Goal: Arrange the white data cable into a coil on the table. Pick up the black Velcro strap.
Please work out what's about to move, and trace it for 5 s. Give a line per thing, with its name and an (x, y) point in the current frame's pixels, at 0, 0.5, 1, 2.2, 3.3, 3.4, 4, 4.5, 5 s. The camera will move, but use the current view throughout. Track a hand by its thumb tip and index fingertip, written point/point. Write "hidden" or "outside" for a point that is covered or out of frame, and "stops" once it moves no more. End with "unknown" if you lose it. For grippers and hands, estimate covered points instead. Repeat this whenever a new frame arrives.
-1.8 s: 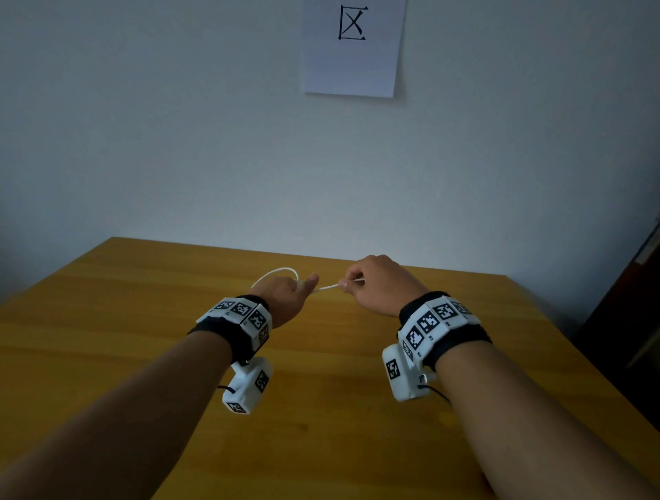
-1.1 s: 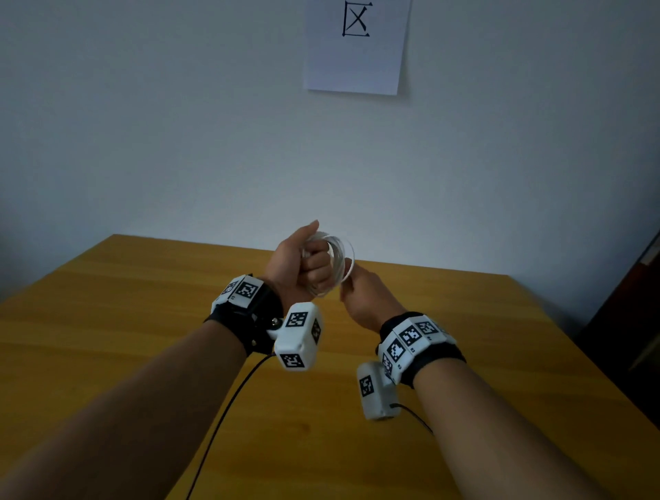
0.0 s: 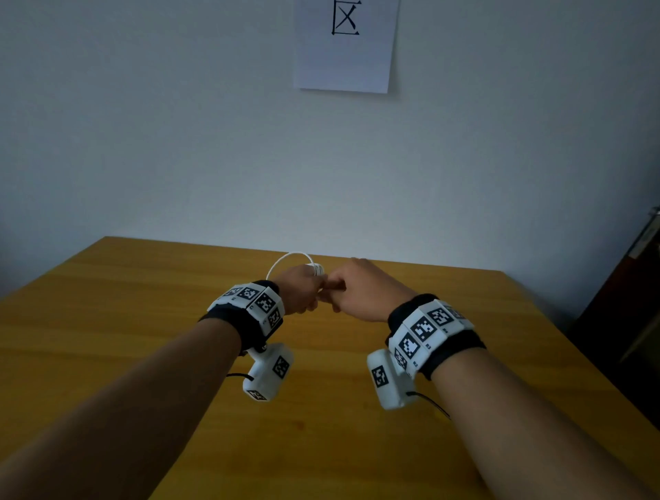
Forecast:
white data cable: (307, 268) (333, 305) (337, 309) (354, 309) (376, 324) (390, 328) (431, 381) (414, 375) (344, 305)
black Velcro strap: hidden (488, 468) (488, 468) (488, 468) (488, 468) (488, 468) (488, 468) (480, 454) (390, 311)
left hand: (329, 278)/(318, 296) (337, 285)/(324, 290) (342, 271)/(325, 283) (347, 269)/(357, 297) (371, 286)/(369, 308) (381, 291)/(380, 315) (421, 341)/(416, 368) (406, 337)/(403, 364) (332, 282)/(333, 300)
right hand: (324, 293)/(333, 310) (329, 279)/(334, 257) (334, 266)/(333, 289) (356, 268)/(363, 304) (380, 275)/(368, 300) (396, 278)/(384, 314) (486, 395)/(483, 408) (476, 437)/(476, 432) (395, 304)/(393, 303)

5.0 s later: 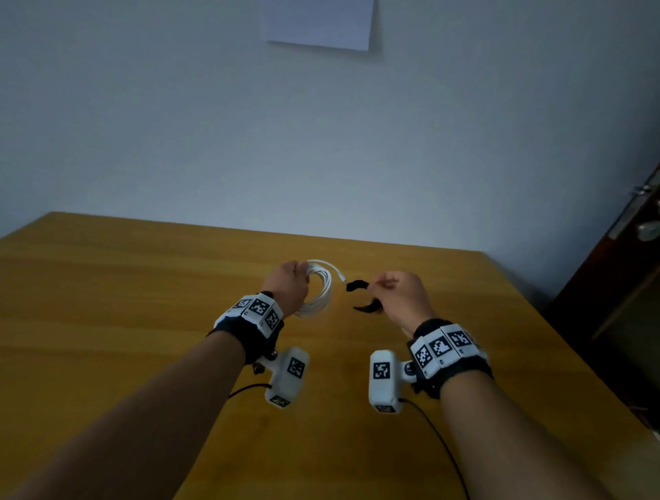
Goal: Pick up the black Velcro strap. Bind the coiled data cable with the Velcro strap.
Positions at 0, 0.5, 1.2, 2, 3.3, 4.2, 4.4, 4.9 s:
white data cable: (317, 288) (304, 252) (313, 248) (322, 248) (324, 250) (320, 245) stops
black Velcro strap: (366, 295) (355, 247) (333, 216) (330, 217) (328, 229) (315, 233) (318, 229) (319, 224)
left hand: (303, 263)/(305, 282) (291, 231)/(293, 249) (302, 227)/(305, 245) (317, 226)/(317, 239) (317, 233)/(326, 232) (312, 231)/(312, 232) stops
right hand: (372, 287)/(370, 286) (363, 245)/(361, 241) (344, 212)/(345, 208) (333, 223)/(331, 207) (333, 222)/(325, 218) (321, 237)/(319, 221) (319, 236)/(322, 218) (316, 230)/(317, 216)

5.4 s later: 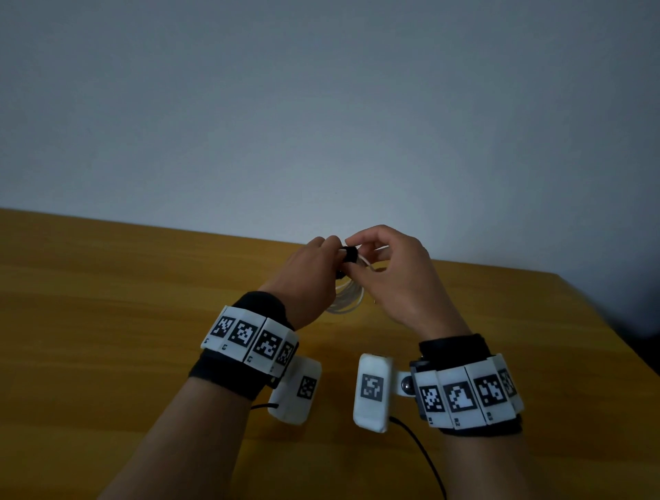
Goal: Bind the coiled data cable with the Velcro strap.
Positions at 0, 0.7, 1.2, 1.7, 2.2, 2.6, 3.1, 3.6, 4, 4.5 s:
white data cable: (346, 283) (349, 294) (351, 290) (347, 277) (344, 282) (339, 283) (335, 285) (339, 297) (344, 294) (336, 298)
black Velcro strap: (349, 257) (363, 267) (364, 264) (349, 258) (347, 258) (341, 257) (338, 257) (347, 265) (350, 261) (349, 268)
left hand: (332, 262)/(337, 265) (344, 264)/(357, 263) (353, 252)/(345, 274) (342, 239)/(335, 264) (342, 237)/(334, 268) (337, 236)/(325, 270) (333, 236)/(329, 271) (343, 245)/(333, 281) (351, 238)/(325, 272) (360, 243)/(328, 279)
right hand: (345, 260)/(346, 242) (347, 273)/(346, 251) (344, 267)/(351, 251) (373, 269)/(353, 258) (358, 286)/(354, 265) (363, 282)/(352, 264) (361, 277)/(349, 263) (370, 258)/(359, 254) (378, 245)/(374, 238) (359, 244)/(356, 228)

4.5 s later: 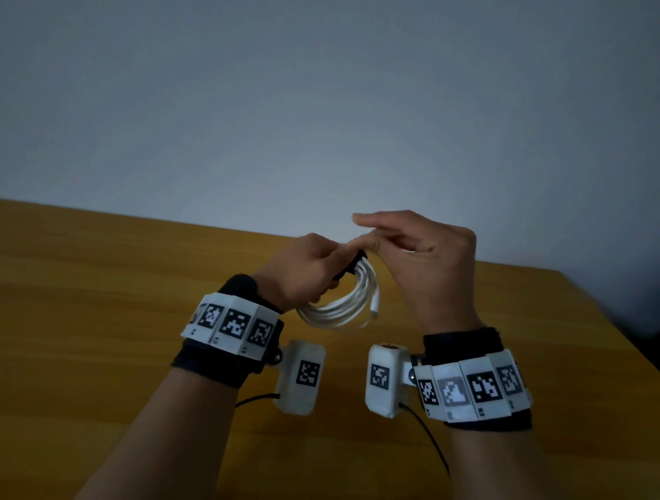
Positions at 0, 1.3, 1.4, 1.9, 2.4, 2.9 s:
white data cable: (340, 292) (358, 268) (352, 271) (341, 299) stops
black Velcro strap: (354, 262) (364, 243) (362, 246) (341, 277) (346, 283) (347, 283)
left hand: (365, 236)/(332, 273) (349, 247)/(344, 269) (346, 248)/(342, 270) (336, 283)/(328, 301) (331, 294)/(325, 291) (333, 286)/(323, 291)
right hand: (365, 237)/(362, 221) (370, 252)/(362, 230) (359, 255)/(359, 230) (349, 294)/(355, 278) (349, 296)/(353, 287) (351, 288)/(364, 281)

